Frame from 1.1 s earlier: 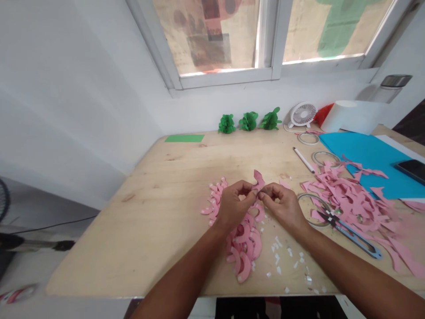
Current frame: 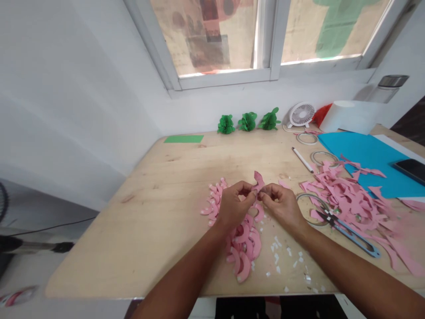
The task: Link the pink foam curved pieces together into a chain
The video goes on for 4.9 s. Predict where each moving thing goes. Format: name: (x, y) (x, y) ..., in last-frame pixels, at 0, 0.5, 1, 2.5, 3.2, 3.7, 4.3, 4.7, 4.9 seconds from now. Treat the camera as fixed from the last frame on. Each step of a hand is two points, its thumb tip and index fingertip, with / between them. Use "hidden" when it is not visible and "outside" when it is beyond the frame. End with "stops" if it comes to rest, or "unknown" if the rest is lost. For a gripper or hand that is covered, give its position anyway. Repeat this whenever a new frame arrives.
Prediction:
pink wavy foam piece: (259, 188) (258, 188) (257, 188) (253, 186) (253, 185) (255, 182) (263, 178) stops
left hand: (255, 193)/(256, 195) (257, 193)/(256, 197) (257, 191)/(254, 195) (252, 185)/(250, 188) (250, 185)/(249, 187) (255, 187)/(254, 190) (262, 198)/(262, 190) stops
right hand: (261, 195)/(260, 199) (262, 197)/(261, 199) (263, 197)/(263, 201) (263, 193)/(259, 197) (261, 192)/(254, 192) (258, 194)/(258, 198) (265, 187)/(265, 192) (262, 190)/(262, 194) (262, 190)/(264, 195)

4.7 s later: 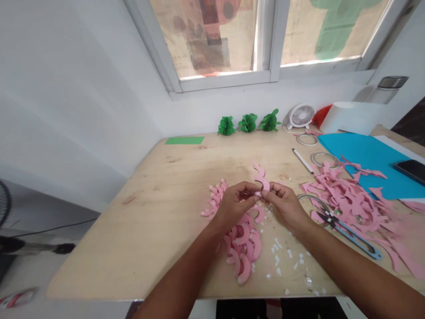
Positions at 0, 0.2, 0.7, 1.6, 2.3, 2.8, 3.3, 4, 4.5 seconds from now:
left hand: (261, 199)/(261, 191) (261, 198)/(262, 190) (258, 196)/(258, 191) (255, 195)/(257, 194) (253, 197)/(255, 198) (260, 209)/(262, 214) (250, 202)/(254, 202) (246, 201)/(248, 203) (244, 202)/(245, 204)

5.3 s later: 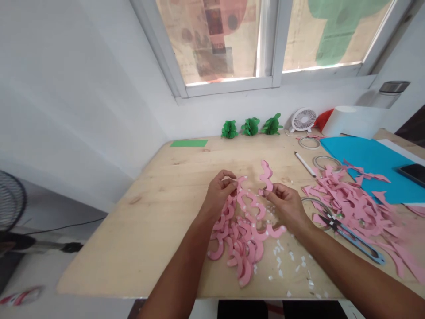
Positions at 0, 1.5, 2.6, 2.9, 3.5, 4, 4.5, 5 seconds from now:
pink wavy foam piece: (266, 178) (260, 184) (259, 186) stops
pink wavy foam piece: (241, 192) (243, 175) (254, 185) (256, 184) (256, 186) stops
left hand: (239, 184)/(236, 181) (237, 182)/(239, 177) (254, 194)/(250, 200) (258, 196)/(255, 199) (253, 193)/(254, 187) (253, 193)/(252, 185) stops
right hand: (266, 192)/(270, 198) (259, 197)/(267, 204) (257, 199)/(268, 205) (258, 199)/(269, 206) (257, 199)/(263, 205) (257, 202)/(259, 204) (259, 200)/(259, 204) (259, 201)/(256, 202)

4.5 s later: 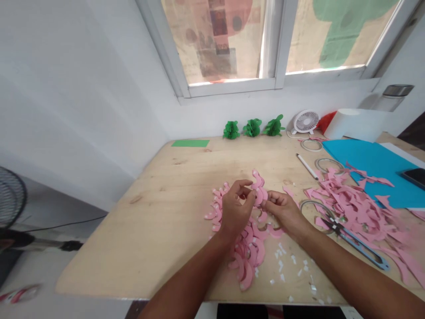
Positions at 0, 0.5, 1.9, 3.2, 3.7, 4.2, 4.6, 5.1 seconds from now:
left hand: (254, 193)/(253, 185) (255, 195)/(255, 184) (255, 193)/(253, 185) (259, 199)/(262, 190) (259, 199)/(262, 191) (258, 199)/(261, 192) (259, 198)/(259, 191) (259, 195)/(256, 188)
right hand: (262, 202)/(261, 206) (261, 204)/(259, 204) (268, 194)/(266, 192) (265, 200)/(262, 199) (264, 200)/(261, 198) (264, 200)/(260, 200) (266, 198)/(260, 197) (266, 196)/(261, 202)

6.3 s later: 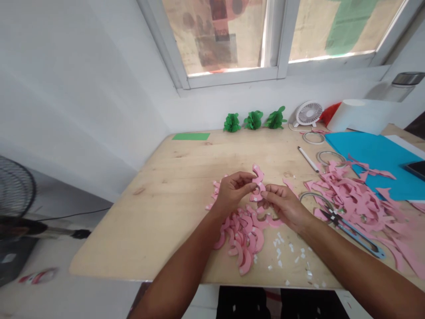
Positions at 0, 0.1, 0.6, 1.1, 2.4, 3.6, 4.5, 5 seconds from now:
pink wavy foam piece: (260, 183) (260, 183) (261, 185) (261, 184) (260, 186) (254, 192) (259, 187) (259, 187)
pink wavy foam piece: (258, 183) (258, 183) (260, 184) (259, 183) (258, 186) (252, 192) (258, 187) (258, 187)
left hand: (258, 187)/(256, 179) (258, 187)/(256, 180) (259, 188)/(258, 181) (259, 189)/(258, 181) (257, 184)/(254, 175) (250, 178)/(252, 184) (253, 182)/(258, 185) (257, 187)/(256, 186)
right hand: (261, 194)/(260, 199) (261, 194)/(260, 199) (260, 197)/(256, 202) (260, 196)/(255, 200) (260, 193)/(259, 205) (255, 201)/(254, 212) (259, 194)/(260, 206) (259, 194)/(259, 205)

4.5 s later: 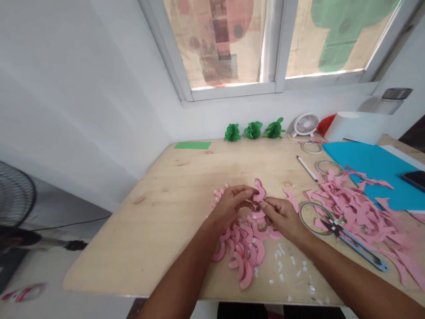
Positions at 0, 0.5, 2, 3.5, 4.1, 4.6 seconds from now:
pink wavy foam piece: (260, 197) (259, 197) (257, 195) (267, 187) stops
pink wavy foam piece: (258, 197) (259, 197) (256, 195) (266, 187) stops
left hand: (253, 192)/(258, 195) (258, 197)/(257, 195) (254, 192)/(254, 190) (265, 209)/(265, 198) (265, 207)/(264, 198) (261, 201)/(265, 198)
right hand: (259, 204)/(260, 216) (259, 204)/(259, 214) (257, 206)/(266, 215) (267, 195)/(268, 202) stops

